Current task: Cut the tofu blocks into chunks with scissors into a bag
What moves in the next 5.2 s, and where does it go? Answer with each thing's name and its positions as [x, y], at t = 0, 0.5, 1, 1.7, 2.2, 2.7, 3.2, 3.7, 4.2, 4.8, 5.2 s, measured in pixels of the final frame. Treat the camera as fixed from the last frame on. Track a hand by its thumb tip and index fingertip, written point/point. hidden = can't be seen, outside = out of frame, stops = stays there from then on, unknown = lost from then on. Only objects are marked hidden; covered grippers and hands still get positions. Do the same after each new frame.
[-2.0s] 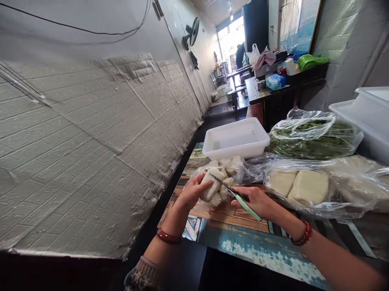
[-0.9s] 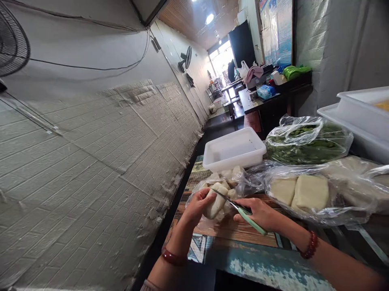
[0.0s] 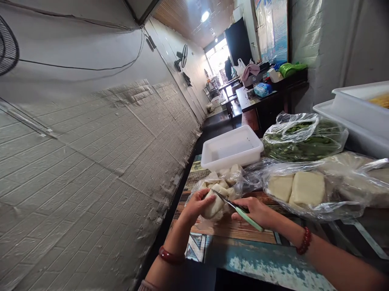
white tofu block: [213, 203] [206, 200] [204, 196] [208, 198] [207, 195] [208, 196] [209, 196] [211, 196] [209, 196] [208, 198] [215, 200]
left hand: [217, 196]/[219, 196] [201, 191]/[209, 193] [203, 197]/[205, 187] [209, 199]/[207, 187] [207, 198]/[212, 189] [208, 197]/[212, 189] [209, 197]/[212, 188] [213, 198]/[215, 192] [210, 197]/[214, 190] [206, 193]/[212, 191] [214, 197]/[220, 196]
right hand: [233, 217]/[237, 219] [232, 215]/[232, 210] [238, 230]/[230, 205] [236, 227]/[231, 211] [235, 219]/[230, 210] [237, 226]/[231, 211] [238, 229]/[231, 208] [237, 227]/[231, 205] [235, 220]/[233, 212] [237, 225]/[232, 212] [236, 225]/[228, 204]

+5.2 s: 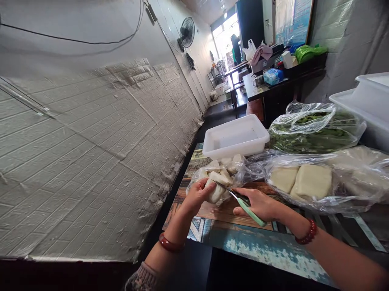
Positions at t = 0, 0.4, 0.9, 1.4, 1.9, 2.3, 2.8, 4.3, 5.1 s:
white tofu block: [215, 187] [213, 187] [209, 188] [211, 187] [215, 190] [213, 190] [204, 185] [209, 183] [207, 181]
left hand: [215, 184]/[220, 183] [213, 184]/[218, 183] [209, 185]/[211, 183] [214, 185]/[213, 182] [218, 188]/[220, 183] [215, 187]/[217, 185] [203, 186]/[208, 176] [213, 189]/[216, 181] [205, 185]/[210, 178]
right hand: [234, 211]/[228, 192] [233, 207]/[231, 203] [235, 211]/[232, 203] [235, 211]/[230, 198] [233, 210]/[229, 198] [231, 205]/[238, 208] [234, 208]/[230, 191] [236, 215]/[230, 197] [234, 207]/[230, 200]

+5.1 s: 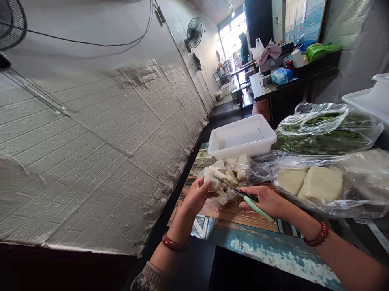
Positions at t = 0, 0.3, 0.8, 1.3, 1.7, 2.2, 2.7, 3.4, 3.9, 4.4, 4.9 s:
white tofu block: [213, 179] [213, 179] [214, 179] [217, 181] [214, 182] [213, 182] [215, 184] [218, 183] [221, 186] stops
left hand: [211, 183]/[216, 177] [211, 181]/[216, 177] [212, 179]/[217, 176] [219, 183]/[221, 180] [215, 182]/[217, 180] [210, 180]/[213, 178] [214, 181]/[218, 179] [219, 183]/[219, 178] [221, 184]/[223, 188] [221, 185]/[223, 186] [222, 185]/[223, 185]
right hand: [239, 206]/[235, 199] [239, 207]/[233, 196] [241, 211]/[235, 194] [241, 210]/[234, 193] [238, 205]/[237, 203] [239, 210]/[235, 200] [241, 214]/[235, 200] [241, 213]/[236, 199] [240, 212]/[235, 200] stops

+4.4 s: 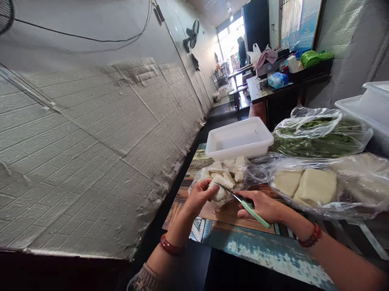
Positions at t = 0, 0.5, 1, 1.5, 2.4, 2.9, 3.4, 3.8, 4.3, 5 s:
white tofu block: [218, 188] [218, 188] [216, 189] [217, 188] [208, 182] [209, 181] [201, 179] [202, 179] [208, 178] [213, 180]
left hand: [219, 187]/[221, 188] [220, 186]/[221, 186] [218, 187]/[218, 190] [216, 186]/[218, 186] [203, 182]/[207, 176] [208, 183]/[207, 175] [200, 181]/[200, 179] [200, 181]/[200, 179] [207, 181]/[206, 177] [212, 185]/[211, 179]
right hand: [239, 215]/[232, 199] [237, 212]/[231, 200] [234, 207]/[237, 210] [235, 211]/[235, 206] [231, 202]/[236, 206] [238, 212]/[232, 196] [228, 212]/[235, 217] [237, 221]/[235, 208] [239, 221]/[235, 201] [239, 223]/[234, 195]

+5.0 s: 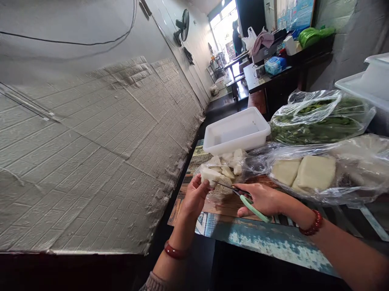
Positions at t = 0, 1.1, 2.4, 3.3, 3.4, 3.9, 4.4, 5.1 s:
left hand: [208, 181]/[208, 175] [205, 179]/[205, 176] [212, 180]/[214, 178] [214, 180]/[214, 181] [212, 181]/[213, 180] [210, 177]/[213, 176] [215, 179]/[217, 180] [209, 178]/[210, 176]
right hand: [237, 216]/[232, 189] [236, 206]/[234, 196] [236, 205]/[233, 194] [235, 201]/[240, 203] [234, 201]/[242, 204] [238, 206]/[236, 196] [234, 201]/[236, 198] [231, 199]/[245, 201]

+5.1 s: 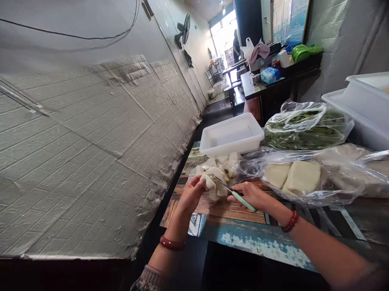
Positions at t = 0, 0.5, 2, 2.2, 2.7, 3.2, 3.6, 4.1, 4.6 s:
white tofu block: [208, 181] [202, 179] [207, 175] stops
right hand: [225, 200]/[238, 203] [229, 204]/[228, 196] [232, 213]/[226, 192] [231, 212]/[226, 190] [233, 211]/[227, 193] [231, 207]/[226, 193] [229, 202]/[229, 200] [230, 203]/[230, 197] [231, 206]/[225, 193]

